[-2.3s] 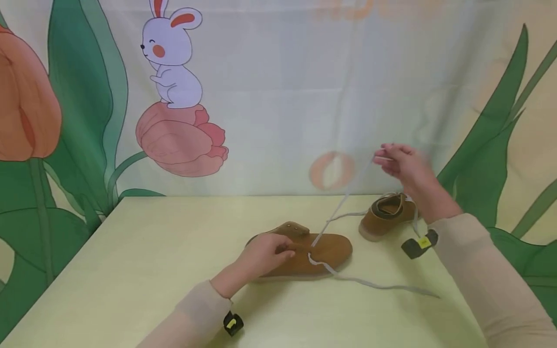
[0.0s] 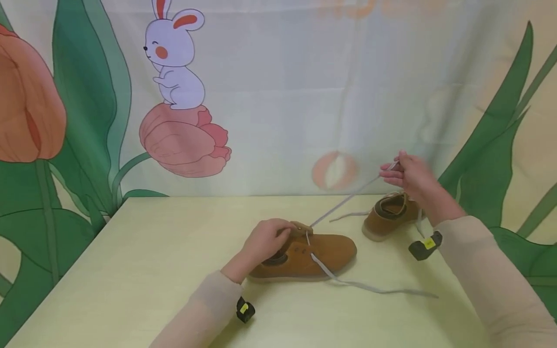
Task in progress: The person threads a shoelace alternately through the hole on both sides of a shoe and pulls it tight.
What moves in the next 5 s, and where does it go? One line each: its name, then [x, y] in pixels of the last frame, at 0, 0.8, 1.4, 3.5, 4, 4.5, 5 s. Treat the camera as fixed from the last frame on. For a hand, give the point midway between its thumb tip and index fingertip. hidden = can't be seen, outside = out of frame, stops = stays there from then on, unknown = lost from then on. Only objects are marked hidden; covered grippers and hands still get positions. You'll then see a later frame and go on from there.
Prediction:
left hand: [286, 223] [291, 242] [288, 244] [286, 215] [285, 219] stops
right hand: [376, 157] [348, 217] [305, 251] [377, 277] [360, 242] [324, 212] [293, 213]

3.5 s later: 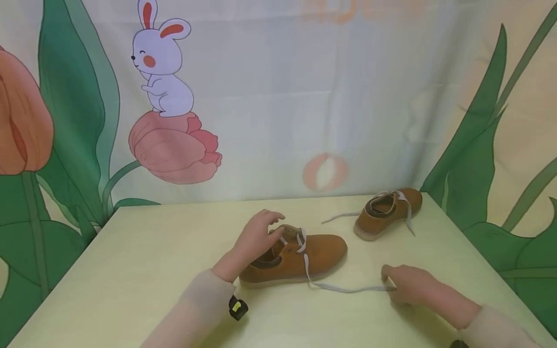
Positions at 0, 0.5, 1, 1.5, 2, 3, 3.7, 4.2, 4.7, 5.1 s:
gray shoelace: [306, 261] [307, 259] [308, 258] [307, 253] [306, 252] [300, 237] [302, 238] [303, 249] [292, 248] [297, 241]
left hand: [277, 218] [277, 222] [275, 223] [274, 222] [274, 222] [273, 221] [278, 243] stops
right hand: [370, 276] [351, 242] [316, 213] [285, 216] [284, 225] [290, 191] [300, 207] [284, 237] [280, 245] [286, 224]

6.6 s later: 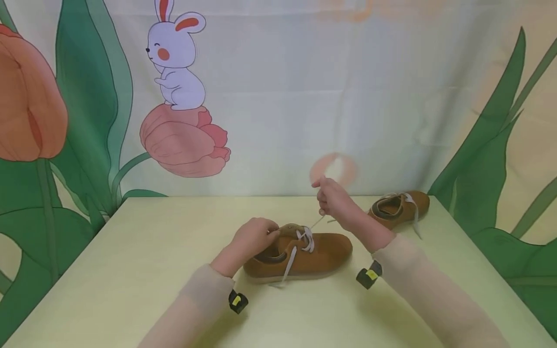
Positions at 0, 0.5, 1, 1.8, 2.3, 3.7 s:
brown suede shoe: [298, 257] [297, 259] [298, 260] [298, 260] [298, 259] [309, 224]
gray shoelace: [305, 240] [302, 244] [295, 250] [300, 241] [299, 237] [312, 210]
left hand: [273, 228] [278, 223] [278, 224] [278, 225] [279, 223] [278, 217]
right hand: [304, 183] [293, 219] [290, 228] [284, 203] [275, 188] [334, 261]

